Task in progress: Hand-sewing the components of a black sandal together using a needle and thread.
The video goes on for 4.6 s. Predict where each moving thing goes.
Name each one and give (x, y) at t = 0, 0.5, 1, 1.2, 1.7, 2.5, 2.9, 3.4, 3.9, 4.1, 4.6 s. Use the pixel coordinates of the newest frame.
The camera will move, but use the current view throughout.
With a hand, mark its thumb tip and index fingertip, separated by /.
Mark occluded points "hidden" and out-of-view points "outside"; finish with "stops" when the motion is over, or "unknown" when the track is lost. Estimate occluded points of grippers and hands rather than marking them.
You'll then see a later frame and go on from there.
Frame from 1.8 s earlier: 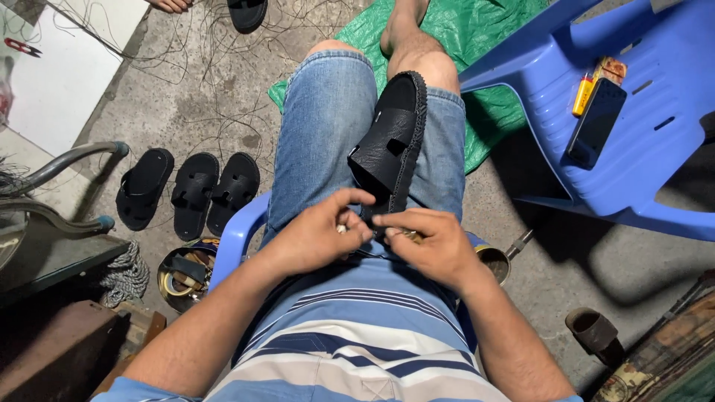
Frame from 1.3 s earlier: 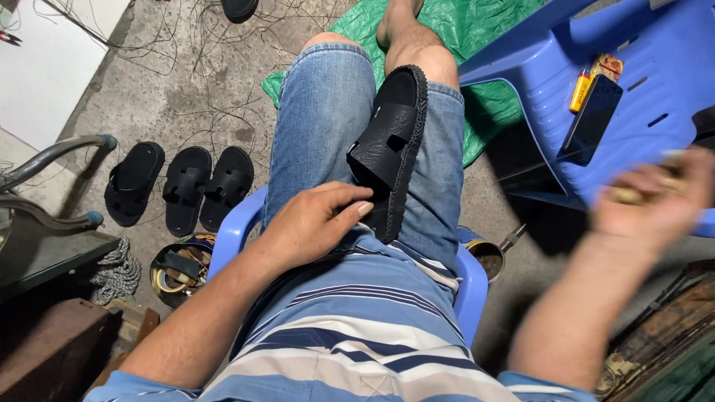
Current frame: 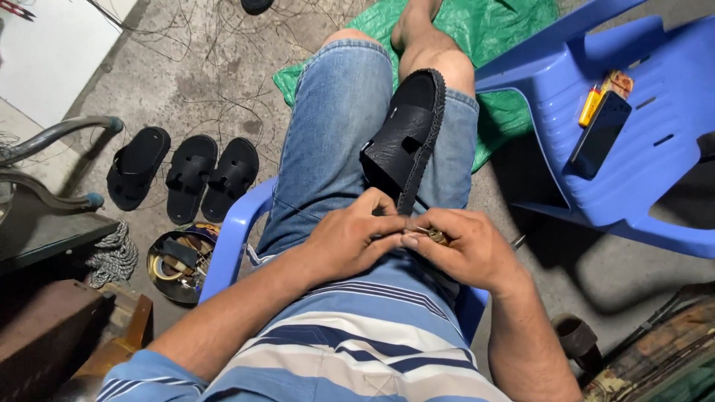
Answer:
brass-handled sewing awl: (431, 234) (427, 213) (419, 209) (415, 209) (408, 206) (414, 208) (408, 205) (409, 208) (457, 228) (451, 222) (419, 230)
black sewing thread: (404, 227) (319, 197) hidden hidden hidden hidden (378, 206) (389, 203) (425, 207) (388, 208) (377, 221)
left hand: (398, 238)/(408, 222) (267, 180)/(284, 167) (394, 220)/(391, 181) (397, 220)/(398, 190) (391, 223)/(392, 195) (371, 233)/(376, 234) (359, 239)/(360, 236) (384, 214)/(384, 197) (384, 204)/(405, 185) (379, 221)/(380, 201) (369, 236)/(373, 217)
right hand: (410, 237)/(407, 225) (438, 223)/(411, 204) (431, 223)/(410, 206) (425, 221)/(406, 207) (420, 226)/(405, 211) (420, 224)/(406, 206) (413, 220)/(405, 206) (414, 223)/(406, 207) (433, 233)/(430, 204) (424, 222)/(423, 220) (399, 228)/(392, 211)

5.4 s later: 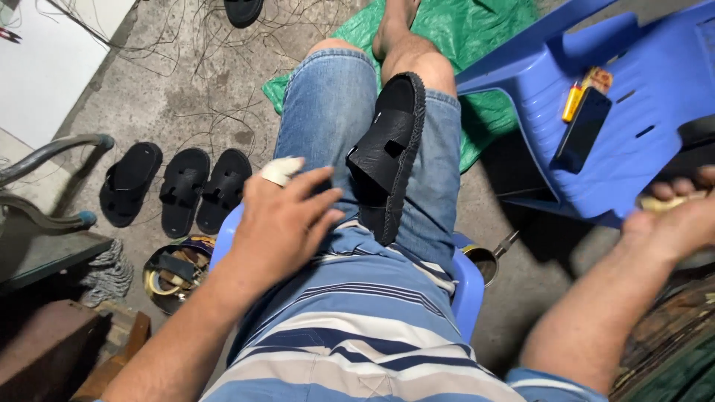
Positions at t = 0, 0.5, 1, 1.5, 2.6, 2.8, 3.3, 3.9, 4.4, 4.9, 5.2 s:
brass-handled sewing awl: (664, 203) (426, 205) (429, 217) (440, 200) (400, 205) (396, 203) (400, 202) (444, 211) (403, 206) (461, 200) (431, 203)
black sewing thread: (372, 214) (374, 209) (383, 208) (339, 199) (370, 205) (375, 205) (379, 200) (408, 201) (373, 203) (410, 198) (379, 204)
left hand: (343, 214)/(344, 191) (355, 242)/(364, 241) (378, 213)/(383, 199) (299, 197)/(303, 194) (391, 211)/(391, 208) (363, 226)/(363, 223) (371, 211)/(374, 196) (370, 210)/(385, 189) (366, 202)/(365, 192) (360, 216)/(365, 208) (367, 232)/(369, 241)
right hand: (702, 163)/(695, 171) (406, 202)/(408, 198) (407, 209)/(408, 212) (433, 215)/(418, 193) (410, 214)/(401, 202) (409, 217)/(399, 203) (405, 217)/(397, 199) (421, 214)/(420, 206) (388, 200)/(383, 191) (454, 191)/(460, 165) (411, 200)/(410, 194)

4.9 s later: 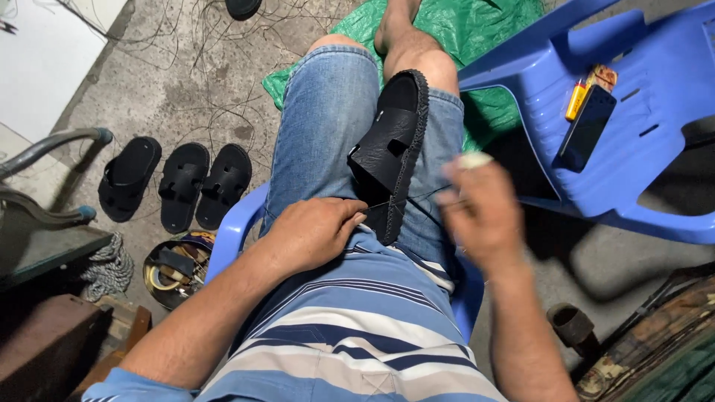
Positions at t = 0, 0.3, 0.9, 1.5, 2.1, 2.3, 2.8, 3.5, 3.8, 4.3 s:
brass-handled sewing awl: (463, 201) (432, 203) (438, 211) (421, 204) (404, 203) (404, 204) (399, 198) (401, 200) (465, 203) (450, 205)
black sewing thread: (411, 199) (380, 205) (383, 207) (334, 202) hidden hidden hidden (382, 200) (422, 197) (383, 203)
left hand: (360, 217)/(365, 208) (367, 234)/(370, 243) (371, 212)/(381, 197) (138, 173)/(119, 163) (387, 214)/(386, 205) (390, 211)/(389, 205) (390, 207)/(392, 200) (374, 206)/(374, 192) (388, 196)/(404, 177) (369, 225)/(367, 202)
right hand: (456, 192)/(461, 165) (412, 200)/(411, 195) (417, 210)/(419, 208) (438, 217)/(417, 191) (423, 219)/(402, 201) (425, 221)/(402, 202) (411, 207)/(400, 194) (407, 211)/(400, 200) (465, 231)/(439, 198) (427, 204)/(419, 201)

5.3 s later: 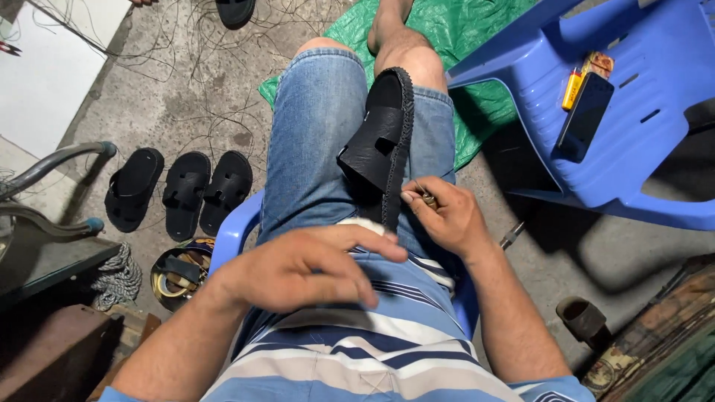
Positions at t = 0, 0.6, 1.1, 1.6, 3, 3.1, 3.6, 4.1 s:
brass-handled sewing awl: (427, 198) (437, 208) (422, 199) (404, 200) (397, 196) (397, 196) (397, 197) (441, 206)
black sewing thread: (387, 219) (400, 201) (334, 197) hidden hidden hidden (383, 199) (399, 198)
left hand: (362, 275)/(374, 287) (378, 217)/(381, 194) (95, 171)/(73, 160) (384, 220)/(379, 189) (374, 219)/(370, 213) (366, 230)/(363, 226) (375, 208)/(373, 196) (366, 193)/(379, 167)
right hand: (407, 198)/(406, 193) (412, 213)/(415, 212) (435, 212)/(416, 189) (422, 211)/(402, 195) (404, 207)/(396, 194) (403, 206)/(396, 195) (401, 205)/(395, 191) (415, 212)/(416, 191)

